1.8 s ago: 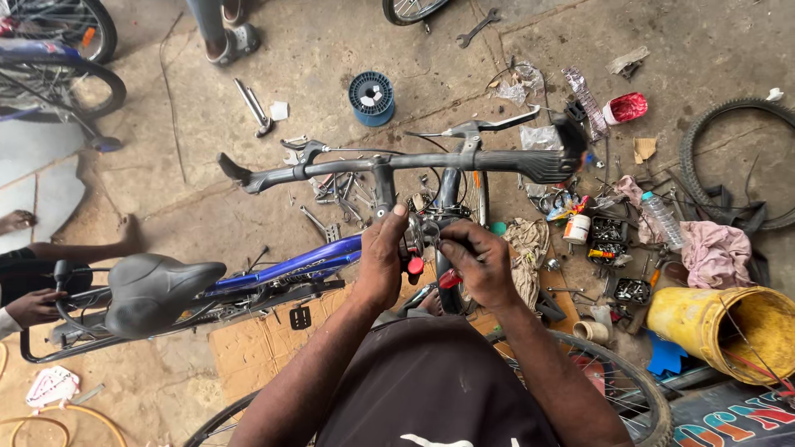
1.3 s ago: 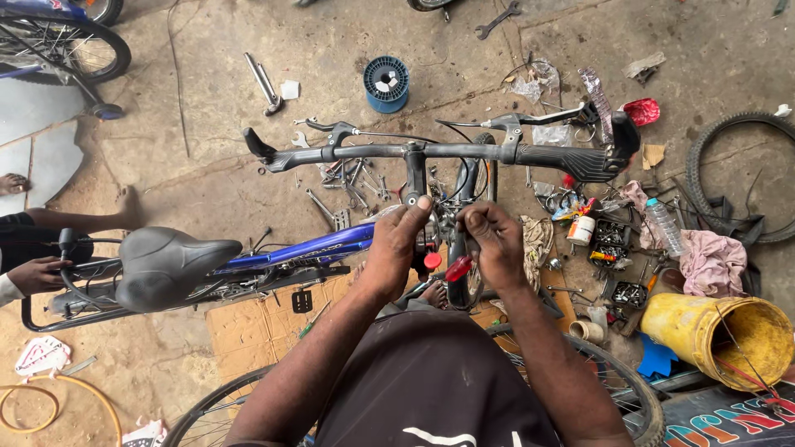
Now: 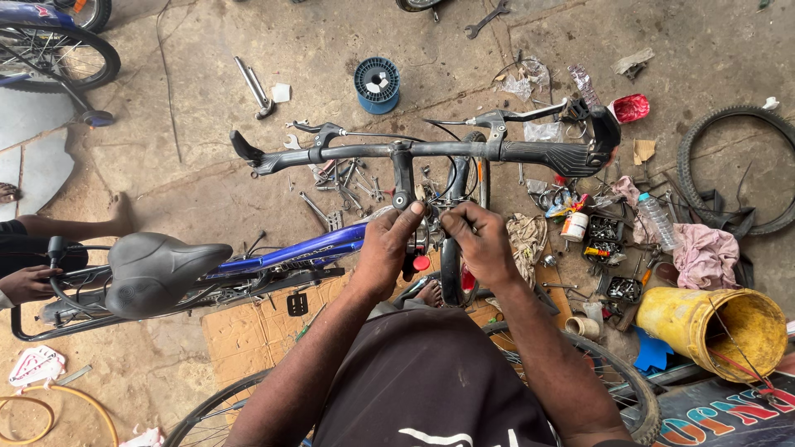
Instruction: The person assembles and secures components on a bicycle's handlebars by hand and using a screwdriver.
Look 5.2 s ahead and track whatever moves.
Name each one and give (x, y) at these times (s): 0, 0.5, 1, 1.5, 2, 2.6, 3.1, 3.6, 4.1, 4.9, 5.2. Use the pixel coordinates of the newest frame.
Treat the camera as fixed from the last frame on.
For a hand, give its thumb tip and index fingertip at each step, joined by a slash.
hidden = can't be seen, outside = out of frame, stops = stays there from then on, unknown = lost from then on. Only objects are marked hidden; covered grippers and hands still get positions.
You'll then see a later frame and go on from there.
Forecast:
chrome bicycle bell with red lever: (424, 230) (420, 228) (413, 230) (407, 219) (453, 137) (445, 128) (443, 134) (439, 135) (442, 131) (451, 129) (451, 127)
red-handled screwdriver: (467, 278) (448, 274) (455, 266) (454, 272) (456, 261) (443, 245) (449, 246) (422, 233) (443, 200) (444, 196) (449, 176)
left hand: (416, 203)/(428, 219) (414, 203)/(423, 222) (411, 202)/(412, 225) (410, 198)/(414, 213) (474, 133)/(462, 126) (459, 113)/(438, 116) (453, 122)/(435, 121) (446, 129)/(431, 122) (455, 120)/(442, 119) (449, 105)/(449, 111) (447, 103)/(449, 112)
right hand: (447, 217)/(443, 226) (446, 224)/(442, 220) (436, 223)/(435, 225) (468, 236)/(465, 232) (477, 191)/(474, 187) (433, 174)/(431, 181) (424, 190)/(420, 193) (426, 173)/(425, 178) (441, 139)/(433, 140) (446, 140)/(436, 137) (467, 128)/(452, 124)

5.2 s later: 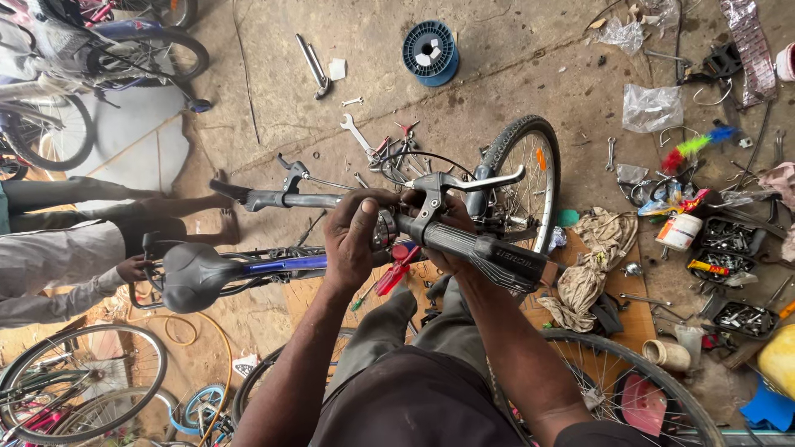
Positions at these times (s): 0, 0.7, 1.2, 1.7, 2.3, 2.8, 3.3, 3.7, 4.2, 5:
right hand: (431, 204)/(410, 200) (411, 201)/(402, 193) (406, 208)/(400, 198) (404, 203)/(401, 198) (401, 202)/(395, 202) (399, 196)/(396, 208) (405, 197)/(401, 203) stops

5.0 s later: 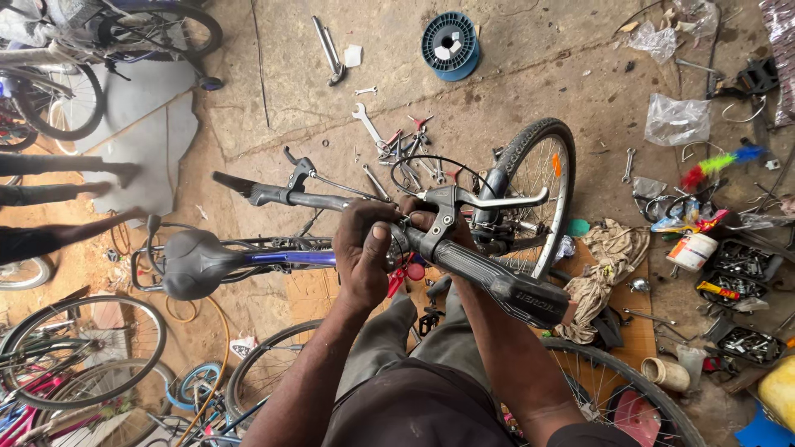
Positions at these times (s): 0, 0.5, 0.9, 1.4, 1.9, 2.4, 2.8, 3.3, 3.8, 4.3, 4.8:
chrome bicycle bell with red lever: (393, 246) (375, 250) (353, 250) (387, 242) (375, 248) (330, 266) (326, 255) (329, 256) (361, 263) (371, 266) (373, 265)
red-handled screwdriver: (395, 283) (430, 299) (462, 382) (481, 371) (530, 374) (567, 343) (550, 339) (511, 248) (476, 242) (471, 262) (470, 260)
left hand: (382, 225)/(390, 212) (365, 246)/(384, 212) (357, 269)/(383, 217) (399, 262)/(407, 225) (387, 262)/(394, 236) (330, 269)/(339, 240) (321, 255)/(334, 231) (343, 280)/(300, 269) (383, 242)/(343, 265) (390, 239)/(355, 265) (399, 239)/(355, 261)
right hand: (416, 214)/(407, 215) (456, 214)/(444, 226) (471, 311)/(463, 325) (470, 356)/(470, 360) (514, 352)/(517, 358) (550, 359)/(556, 330) (535, 343)/(542, 325) (517, 271)/(509, 240) (483, 259)/(474, 236) (483, 267)/(475, 250) (482, 262)/(473, 250)

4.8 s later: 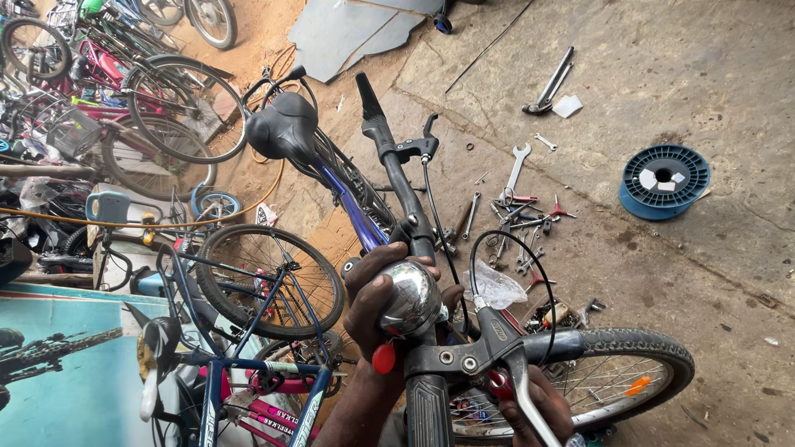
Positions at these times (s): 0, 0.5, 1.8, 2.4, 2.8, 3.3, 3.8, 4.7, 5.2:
red-handled screwdriver: (499, 382) (499, 378) (518, 370) (495, 360) (498, 363) (491, 368) (490, 369) (524, 379) (532, 373)
left hand: (463, 303)/(391, 278) (466, 295)/(390, 272) (457, 292)/(382, 270) (461, 292)/(380, 269) (455, 288)/(379, 278) (455, 293)/(379, 284) (455, 299)/(378, 283) (460, 291)/(387, 276) (436, 301)/(391, 266)
right hand: (508, 399)/(514, 379) (524, 386)/(497, 381) (526, 381)/(516, 358) (514, 387)/(509, 366) (520, 392)/(521, 365) (518, 379)/(505, 371) (517, 396)/(504, 385) (509, 399)/(531, 372) (528, 392)/(544, 363)

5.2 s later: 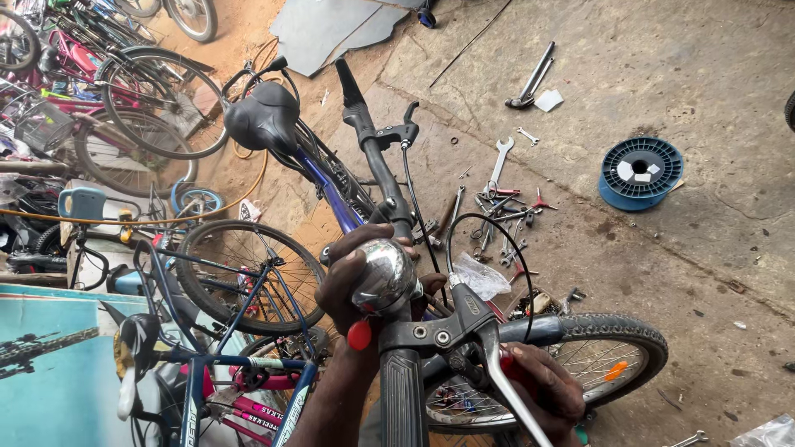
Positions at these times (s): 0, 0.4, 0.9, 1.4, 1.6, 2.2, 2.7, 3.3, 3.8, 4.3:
chrome bicycle bell with red lever: (381, 278) (382, 277) (389, 281) (385, 286) (381, 286) (378, 288) (377, 281) (390, 256) (451, 258) (451, 258)
red-handled screwdriver: (507, 361) (506, 352) (512, 360) (488, 367) (485, 369) (482, 365) (475, 353) (494, 387) outside outside
left hand: (405, 286)/(358, 251) (424, 291)/(358, 252) (436, 282)/(366, 253) (442, 277)/(356, 261) (437, 278)/(356, 260) (424, 277)/(348, 265) (409, 270)/(349, 255) (352, 287)/(356, 259) (336, 285)/(404, 263) (378, 324)/(451, 297)
right hand: (503, 381)/(518, 352) (528, 362)/(511, 337) (520, 368)/(514, 344) (497, 385)/(509, 366) (509, 380)/(518, 358) (501, 378)/(501, 358) (483, 377)/(492, 355) (501, 391)/(490, 365) outside outside

